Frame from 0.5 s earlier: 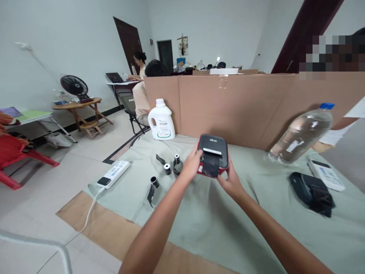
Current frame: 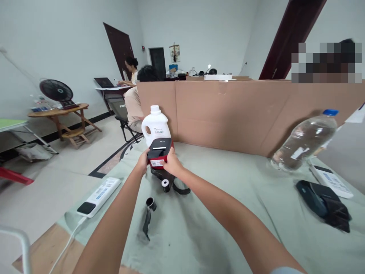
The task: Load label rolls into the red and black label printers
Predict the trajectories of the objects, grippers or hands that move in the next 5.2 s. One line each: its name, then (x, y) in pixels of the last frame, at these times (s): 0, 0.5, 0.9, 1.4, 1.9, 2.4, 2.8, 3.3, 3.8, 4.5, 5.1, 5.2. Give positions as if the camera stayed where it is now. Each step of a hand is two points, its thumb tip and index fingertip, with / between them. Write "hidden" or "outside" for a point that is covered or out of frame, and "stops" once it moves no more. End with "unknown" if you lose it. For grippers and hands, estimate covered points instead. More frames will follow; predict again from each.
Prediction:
black label printer: (321, 202) (321, 202) (315, 199) (291, 193) (227, 192) (222, 195) stops
black label roll with white core: (165, 185) (165, 185) (165, 185) (171, 195) (177, 206) stops
left hand: (153, 148)/(155, 147) (148, 150)/(150, 150) (160, 177)/(157, 166) (176, 193)/(171, 190) (184, 207)/(177, 200) (209, 189)/(209, 183) (210, 195)/(212, 185) (209, 198)/(212, 186) (208, 198)/(212, 186) (208, 197)/(212, 186) (207, 193)/(211, 185) (208, 193)/(212, 184)

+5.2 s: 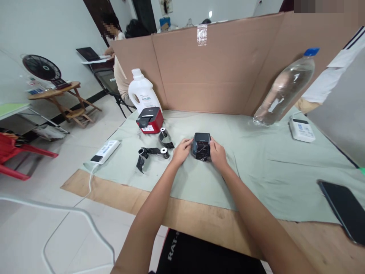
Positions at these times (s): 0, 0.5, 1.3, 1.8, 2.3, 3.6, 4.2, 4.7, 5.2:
black label roll with white core: hidden hidden hidden hidden hidden (200, 143) (200, 143) (198, 140) (188, 138)
left hand: (189, 145)/(194, 139) (186, 147)/(195, 141) (186, 147)/(195, 141) (185, 148)/(195, 141) (185, 148)/(194, 141) (196, 145)/(196, 138) (197, 145)/(196, 138) (195, 144)/(195, 138) (185, 137)/(189, 137)
right hand: (211, 140)/(208, 137) (211, 141)/(208, 137) (211, 140)/(208, 137) (210, 140)/(208, 136) (211, 140)/(208, 136) (209, 139)/(206, 133) (210, 132)/(206, 133) (206, 140)/(204, 137) (194, 140)/(195, 135)

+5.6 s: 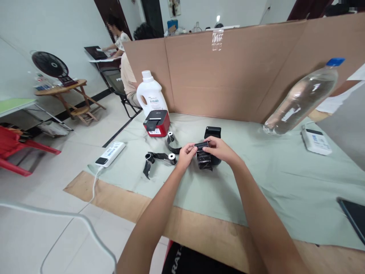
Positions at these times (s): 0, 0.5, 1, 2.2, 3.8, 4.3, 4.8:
black label roll with white core: (172, 158) (172, 158) (172, 158) (172, 158) (172, 158) (172, 158) (176, 146)
black label roll with white core: (202, 146) (201, 147) (200, 147) (195, 146) (158, 137) (156, 145) (156, 145)
right hand: (203, 148)/(203, 144) (204, 144)/(206, 148) (202, 149)/(203, 150) (197, 146)/(198, 147) (157, 136)/(157, 134) (155, 142)/(160, 138) (177, 147)/(176, 144)

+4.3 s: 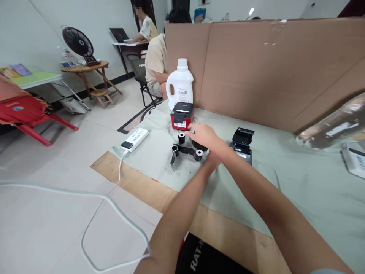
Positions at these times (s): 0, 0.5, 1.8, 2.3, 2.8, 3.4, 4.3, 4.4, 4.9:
black label printer: (241, 148) (241, 148) (241, 148) (241, 148) (241, 148) (242, 151) (244, 154) (244, 155) (241, 156)
black label roll with white core: (198, 155) (208, 143) (232, 153) (227, 149) (247, 145) (238, 150) (242, 155) hidden hidden
right hand: (186, 135)/(189, 132) (211, 145)/(208, 142) (242, 150)/(232, 140) (238, 153)/(230, 143) (252, 144)/(245, 139) (246, 149)/(239, 144) (251, 148)/(248, 146) (250, 150)/(246, 149) (243, 152)/(244, 145)

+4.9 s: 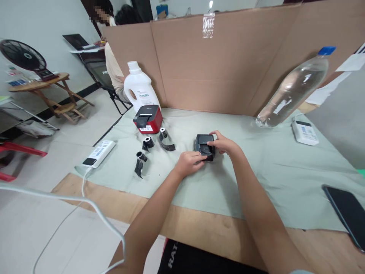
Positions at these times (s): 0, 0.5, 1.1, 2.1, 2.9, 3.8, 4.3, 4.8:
red label printer: (148, 119) (148, 119) (148, 119) (148, 119) (148, 119) (147, 117) (173, 114) (210, 140)
black label printer: (205, 147) (206, 147) (205, 146) (222, 143) (286, 148) stops
left hand: (203, 160)/(207, 158) (201, 156)/(204, 145) (199, 154)/(201, 141) (189, 151)/(188, 138) (192, 151)/(193, 141) (136, 117)/(138, 117) (163, 121)/(163, 114) (196, 143)/(195, 134)
right hand: (207, 143)/(209, 135) (208, 142)/(208, 135) (209, 144)/(208, 135) (216, 147)/(223, 133) (260, 139)/(277, 122) (147, 127)/(156, 115) (175, 127)/(184, 105) (211, 151)/(222, 135)

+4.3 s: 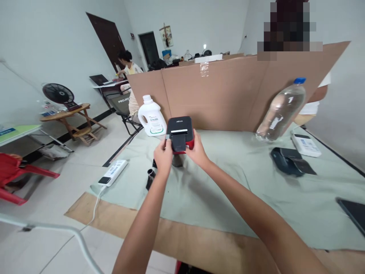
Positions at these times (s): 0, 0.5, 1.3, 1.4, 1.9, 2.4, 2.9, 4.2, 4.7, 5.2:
red label printer: (180, 135) (214, 156) stops
black label roll with white core: (177, 160) (177, 160) (180, 159) (180, 158) (169, 155) (165, 151) (168, 153) stops
left hand: (172, 141)/(172, 135) (202, 159)/(200, 151) (184, 151)/(180, 149) (184, 152)/(179, 150) (170, 149)/(169, 146) (165, 151)/(164, 148) (200, 152)/(198, 155) (211, 147)/(206, 141) (208, 152)/(205, 151) (208, 153)/(213, 153)
right hand: (182, 146)/(189, 127) (215, 166)/(224, 150) (214, 167)/(222, 151) stops

